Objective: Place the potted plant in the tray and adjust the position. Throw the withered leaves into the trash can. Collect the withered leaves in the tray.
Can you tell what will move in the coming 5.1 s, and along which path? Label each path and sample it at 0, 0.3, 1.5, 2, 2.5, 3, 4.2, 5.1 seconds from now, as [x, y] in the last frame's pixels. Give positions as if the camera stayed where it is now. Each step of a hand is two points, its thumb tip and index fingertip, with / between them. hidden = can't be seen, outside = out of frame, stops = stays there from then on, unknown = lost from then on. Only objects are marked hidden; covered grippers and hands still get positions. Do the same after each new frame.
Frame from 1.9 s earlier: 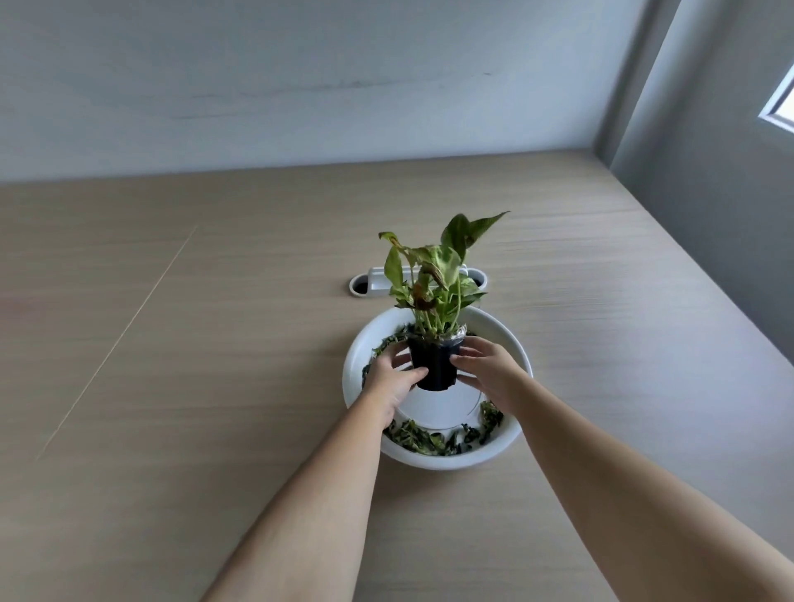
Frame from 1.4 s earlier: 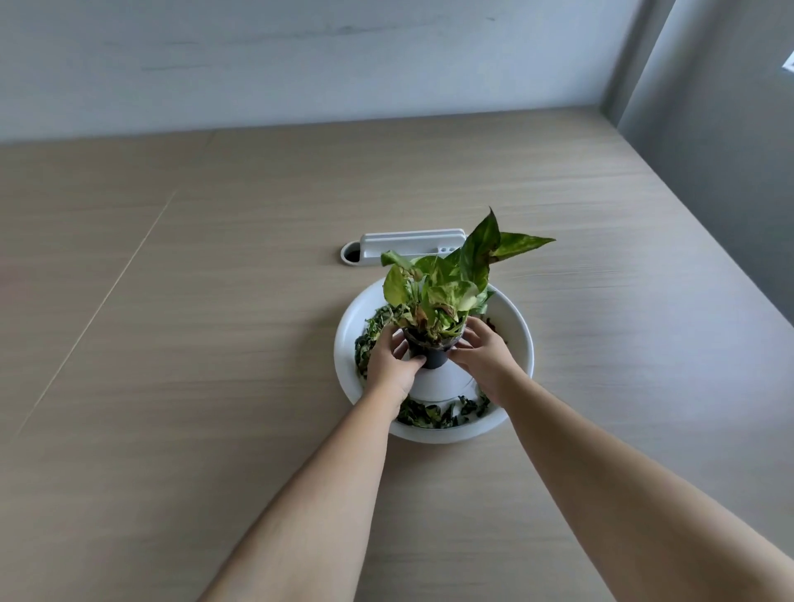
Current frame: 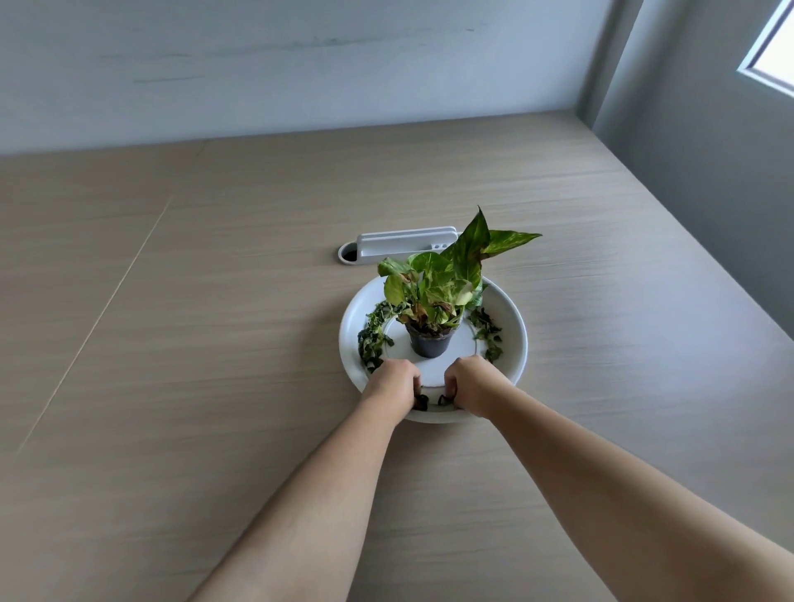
bunch of withered leaves: [418, 400] [413, 381] outside outside hidden hidden hidden hidden
bunch of withered leaves: [447, 397] [449, 377] outside hidden hidden hidden hidden hidden
small withered leaf scraps: hidden [420, 398] [420, 398] [420, 398] [420, 398] [420, 398] [423, 396] [452, 372]
small withered leaf scraps: hidden [452, 408] [452, 408] [452, 408] [452, 408] [452, 408] [468, 379] [515, 368]
left hand: [401, 393]/[417, 391] [400, 379]/[415, 382] outside outside outside [638, 468]/[619, 449] [406, 392]/[425, 393] [451, 382]/[454, 373]
right hand: [466, 390]/[450, 400] [477, 369]/[457, 377] outside outside outside [769, 484]/[738, 476] [475, 382]/[466, 380] [512, 367]/[513, 360]

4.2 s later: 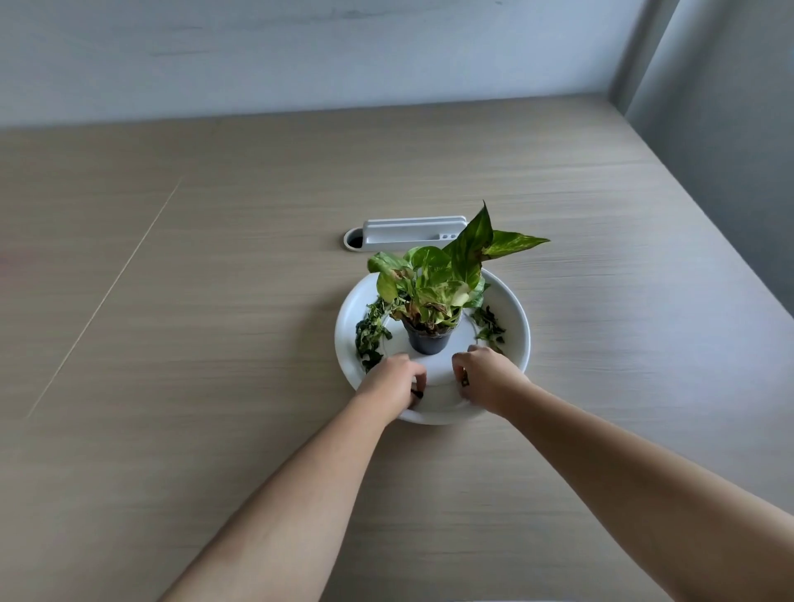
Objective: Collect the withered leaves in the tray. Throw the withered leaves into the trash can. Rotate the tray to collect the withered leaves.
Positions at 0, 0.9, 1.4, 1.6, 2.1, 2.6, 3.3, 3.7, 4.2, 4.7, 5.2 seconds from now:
small withered leaf scraps: [417, 393] [446, 372] outside outside outside hidden hidden hidden hidden hidden hidden
small withered leaf scraps: [464, 380] [512, 373] outside outside outside hidden hidden hidden hidden hidden hidden
left hand: [400, 388]/[420, 390] [445, 382]/[448, 374] outside outside outside outside [572, 485]/[565, 478] [354, 395]/[368, 369] [387, 409]/[396, 391] [375, 398]/[379, 386] [375, 401]/[375, 381]
right hand: [472, 382]/[463, 380] [510, 370]/[511, 364] outside outside outside outside [739, 522]/[736, 532] [465, 409]/[457, 391] [514, 381]/[486, 375] [501, 393]/[474, 385] [490, 404]/[471, 392]

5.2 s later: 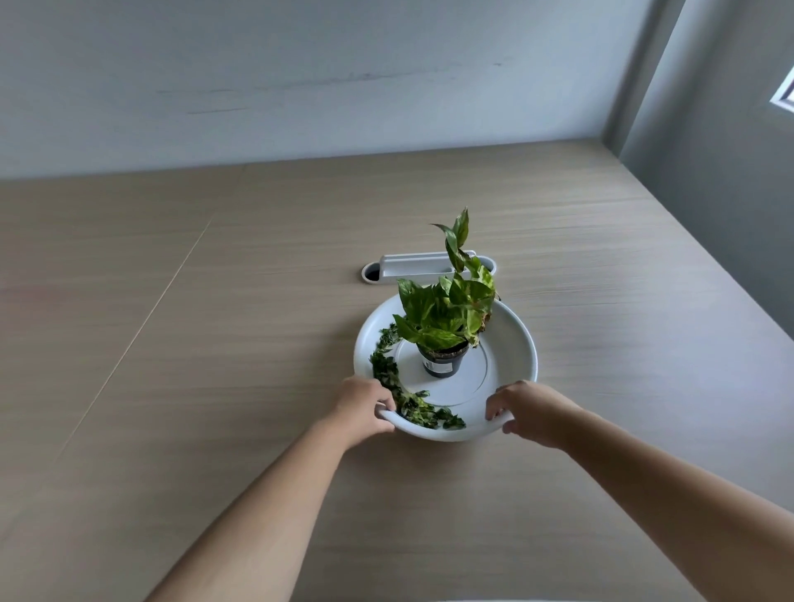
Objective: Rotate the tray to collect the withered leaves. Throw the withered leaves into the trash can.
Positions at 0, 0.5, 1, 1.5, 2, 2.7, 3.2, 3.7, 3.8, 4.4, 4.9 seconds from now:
bunch of withered leaves: [411, 406] [411, 406] [416, 398] [404, 389] [627, 478] outside outside hidden hidden hidden hidden
bunch of withered leaves: [444, 420] [444, 420] [440, 404] [451, 389] [721, 486] outside outside hidden hidden hidden hidden
left hand: [398, 422]/[397, 403] [427, 412]/[421, 389] [404, 405]/[419, 407] [408, 389]/[412, 388] [569, 433]/[583, 434] outside outside outside outside [471, 459]/[473, 460] [389, 392]/[389, 368]
right hand: [507, 425]/[488, 413] [473, 403]/[463, 393] [456, 411]/[442, 408] [468, 391]/[458, 392] [674, 458]/[657, 452] outside outside outside outside [586, 470]/[570, 470] [424, 416]/[426, 392]

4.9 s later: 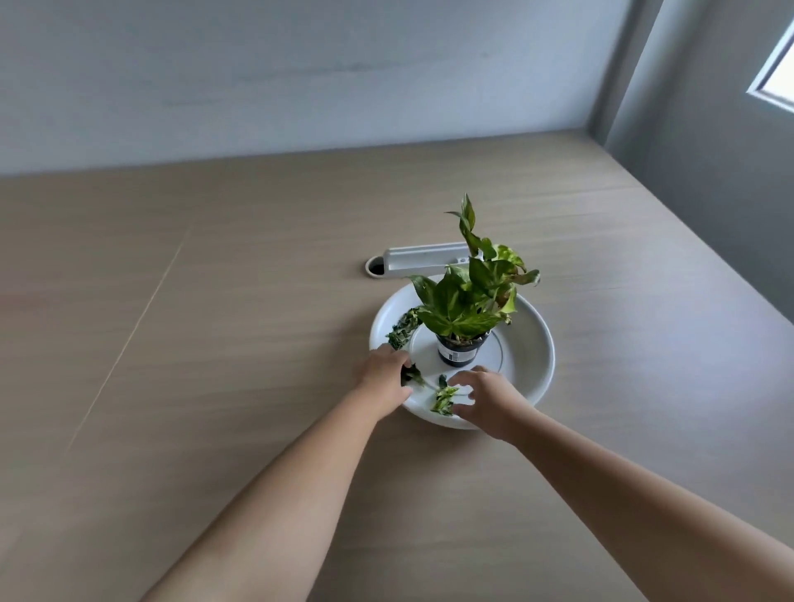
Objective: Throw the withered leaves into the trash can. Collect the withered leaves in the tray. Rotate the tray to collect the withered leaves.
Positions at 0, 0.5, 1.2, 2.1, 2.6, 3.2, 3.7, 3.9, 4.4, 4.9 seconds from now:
bunch of withered leaves: [409, 372] [418, 379] [402, 371] outside outside hidden hidden hidden hidden hidden
bunch of withered leaves: [444, 397] [442, 396] [471, 380] outside outside hidden hidden hidden hidden hidden
left hand: [412, 386]/[408, 362] [411, 375]/[417, 369] [402, 368]/[406, 362] outside outside outside outside outside [423, 417]/[424, 411] [395, 403]/[403, 386]
right hand: [451, 408]/[448, 384] [450, 403]/[436, 399] [467, 382]/[465, 376] outside outside outside outside outside [537, 419]/[520, 417] [451, 396]/[431, 381]

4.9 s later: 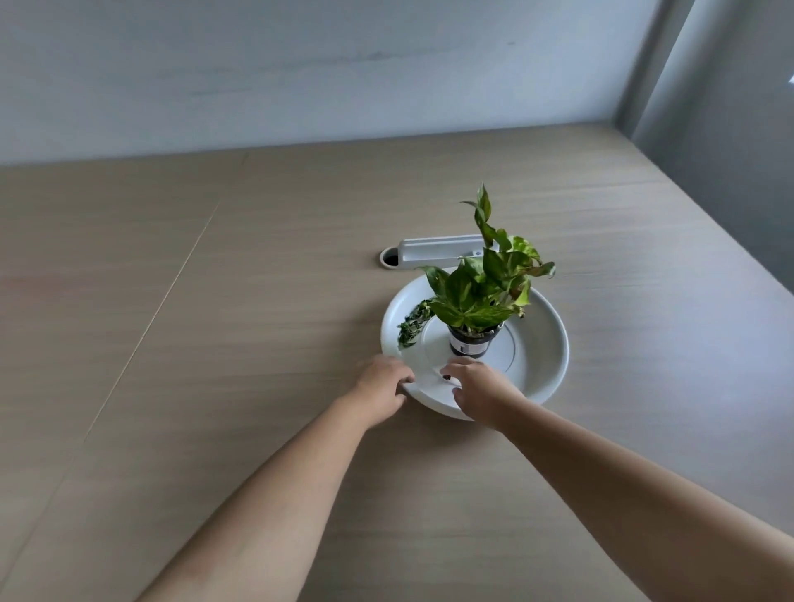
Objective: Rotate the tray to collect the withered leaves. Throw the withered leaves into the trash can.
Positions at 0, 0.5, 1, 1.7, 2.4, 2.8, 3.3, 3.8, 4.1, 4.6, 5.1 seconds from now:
bunch of withered leaves: [414, 324] [414, 324] [414, 324] [414, 324] [414, 324] [469, 408] [468, 411] [485, 395] [636, 425] outside outside
bunch of withered leaves: [448, 377] [469, 392] [500, 381] [513, 384] [513, 385] [499, 407] [496, 410] [538, 382] [728, 430] outside outside
left hand: [405, 392]/[413, 376] [399, 379]/[406, 367] [462, 430]/[450, 399] [472, 443]/[457, 401] [487, 431]/[458, 415] [462, 404]/[477, 396] [463, 406]/[472, 408] [487, 398]/[488, 393] [647, 435]/[658, 436] outside outside
right hand: [461, 387]/[442, 373] [470, 391]/[463, 394] [512, 385]/[496, 392] [521, 387]/[506, 392] [523, 388]/[506, 391] [494, 410]/[498, 401] [509, 404]/[496, 411] [549, 383]/[537, 382] [754, 442]/[739, 439] outside outside

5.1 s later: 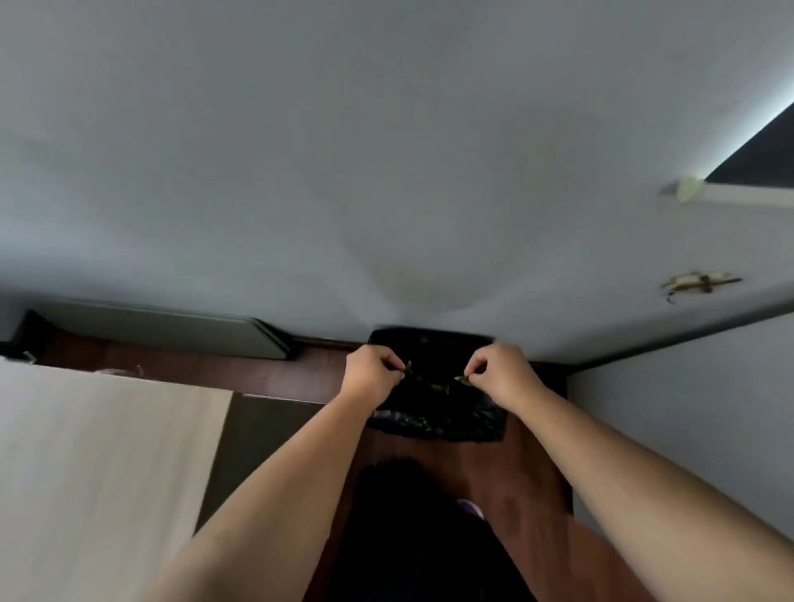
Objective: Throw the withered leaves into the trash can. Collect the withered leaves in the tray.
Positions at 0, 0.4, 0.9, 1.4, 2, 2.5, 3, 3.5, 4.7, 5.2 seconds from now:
left hand: [401, 373]/[401, 368] [391, 350]/[391, 338] [198, 438]/[200, 415] outside outside outside outside outside outside outside
right hand: [472, 376]/[466, 378] [478, 358]/[463, 356] [304, 377]/[293, 382] outside outside outside outside outside outside outside

